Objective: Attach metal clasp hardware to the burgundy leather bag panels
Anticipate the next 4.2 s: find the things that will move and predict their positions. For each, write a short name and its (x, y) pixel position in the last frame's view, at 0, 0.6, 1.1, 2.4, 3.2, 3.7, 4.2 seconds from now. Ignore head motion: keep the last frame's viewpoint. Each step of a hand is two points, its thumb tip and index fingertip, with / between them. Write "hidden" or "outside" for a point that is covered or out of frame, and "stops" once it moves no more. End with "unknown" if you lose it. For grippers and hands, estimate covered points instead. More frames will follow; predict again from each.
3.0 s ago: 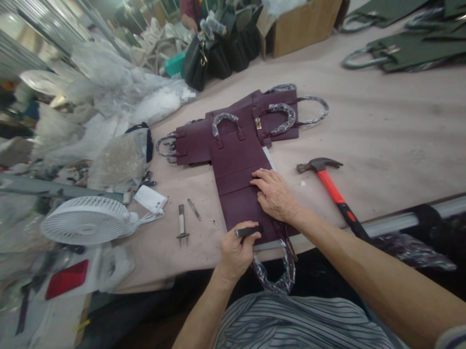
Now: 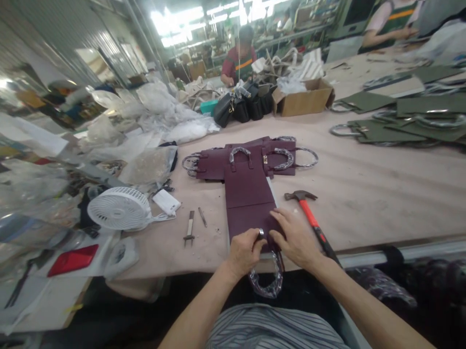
claw hammer with red and black handle: (309, 215) (309, 215) (309, 215) (309, 215) (310, 215) (325, 210) (379, 232)
flat dark metal chisel punch: (261, 235) (211, 211) (210, 219) stops
thin round metal hole punch: (202, 217) (202, 217) (205, 221) (249, 232) (254, 236) (258, 234) (258, 237)
left hand: (263, 239)/(264, 238) (208, 215)/(208, 219) (204, 214)/(201, 214) (249, 232)/(253, 233) (255, 235)/(259, 238) (257, 238)/(262, 240) (257, 239)/(262, 240)
right hand: (276, 228)/(272, 213) (267, 234)/(261, 219) (266, 231)/(261, 218) (267, 235)/(260, 219) (306, 226)/(310, 223) (317, 228)/(322, 241) (326, 259)/(330, 275)

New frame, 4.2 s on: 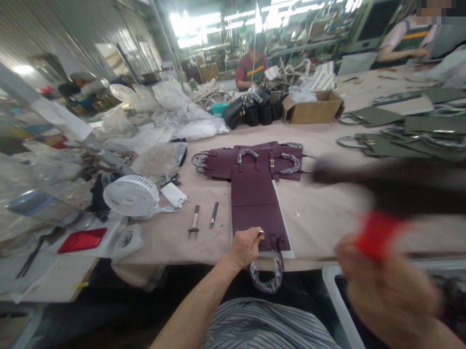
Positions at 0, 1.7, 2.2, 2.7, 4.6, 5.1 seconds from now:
claw hammer with red and black handle: (379, 233) (315, 227) stops
thin round metal hole punch: (261, 235) (206, 212) hidden hidden (205, 213) (205, 213)
burgundy leather bag panel with handles: (255, 203) (260, 211) (272, 207) (404, 335) hidden hidden
left hand: (259, 236)/(264, 237) (207, 213)/(208, 213) (249, 163)/(245, 160) unknown
right hand: (327, 255)/(330, 271) (287, 257)/(289, 239) unknown

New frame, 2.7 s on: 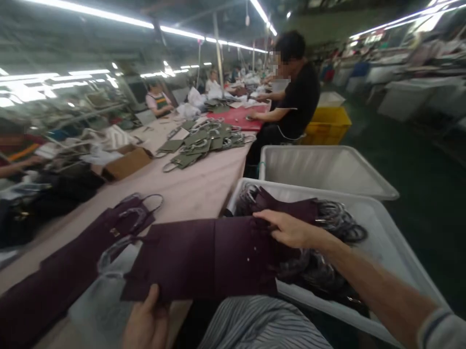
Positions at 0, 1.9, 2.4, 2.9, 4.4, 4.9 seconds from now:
burgundy leather bag panel with handles: (73, 260) (73, 260) (70, 251) hidden (111, 288) (111, 288)
right hand: (280, 229)/(254, 214) (155, 224)/(153, 223) (119, 202)/(124, 200) unknown

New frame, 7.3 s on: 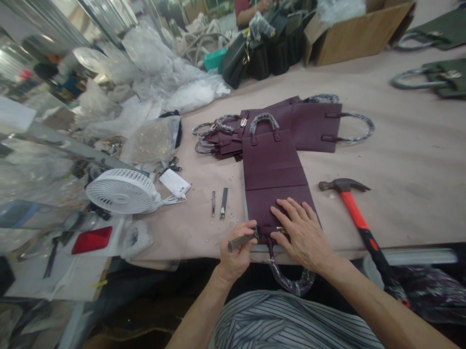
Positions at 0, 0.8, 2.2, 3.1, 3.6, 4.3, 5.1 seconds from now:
claw hammer with red and black handle: (356, 216) (356, 216) hidden (370, 214) stops
two-pronged metal punch: (242, 240) (255, 231) (263, 231) (269, 238) (271, 218) (296, 225) (299, 221)
left hand: (253, 239)/(254, 234) (261, 232)/(264, 230) (263, 233)/(269, 232) (265, 236)/(271, 233) (286, 223)/(282, 220) (307, 230)/(308, 227) (309, 228)/(310, 225)
right hand: (274, 229)/(272, 209) (287, 225)/(283, 207) unknown

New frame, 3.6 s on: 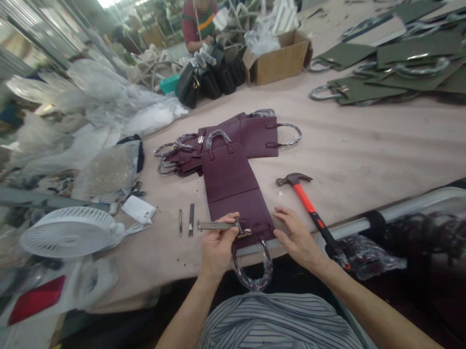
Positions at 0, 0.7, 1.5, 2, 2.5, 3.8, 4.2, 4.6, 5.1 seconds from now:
claw hammer with red and black handle: (307, 203) (307, 203) (307, 203) (307, 203) (307, 203) (333, 200) (338, 220) (335, 225) (370, 212)
two-pronged metal punch: (218, 226) (244, 226) (247, 222) (249, 222) (254, 227) (263, 222) (262, 222) (259, 221) (268, 223)
left hand: (234, 227)/(233, 224) (256, 228)/(256, 225) (258, 226)/(258, 223) (258, 225)/(259, 223) (261, 228)/(262, 225) (265, 229)/(268, 227) (265, 228)/(268, 226) (264, 228)/(267, 226) (267, 229)/(270, 231)
right hand: (275, 230)/(269, 216) (276, 231)/(271, 221) (277, 231)/(270, 221) (277, 231)/(271, 221) (304, 237)/(299, 228) (334, 225)/(344, 238) (356, 254)/(373, 268) (352, 259)/(370, 270) (381, 258)/(392, 269)

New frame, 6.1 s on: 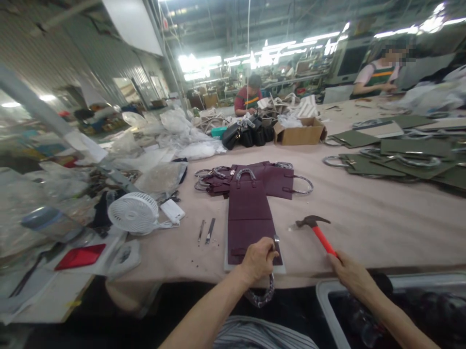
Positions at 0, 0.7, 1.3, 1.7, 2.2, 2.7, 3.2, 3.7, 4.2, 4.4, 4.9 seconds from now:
flat dark metal chisel punch: (210, 231) (210, 231) (210, 231) (210, 231) (210, 231) (210, 231) (210, 231) (210, 231) (209, 226) (208, 226) (236, 239)
two-pronged metal punch: (276, 243) (203, 215) (180, 234) stops
left hand: (274, 253)/(275, 253) (212, 218)/(212, 226) (247, 255)/(244, 254) (235, 256)/(242, 259) unknown
right hand: (329, 250)/(332, 261) (276, 258)/(269, 244) (270, 252)/(265, 253) (270, 255)/(263, 257) (291, 272)/(287, 260) (348, 283)/(327, 265) (273, 266)/(267, 241) (272, 264)/(265, 241) (273, 257)/(265, 238) stops

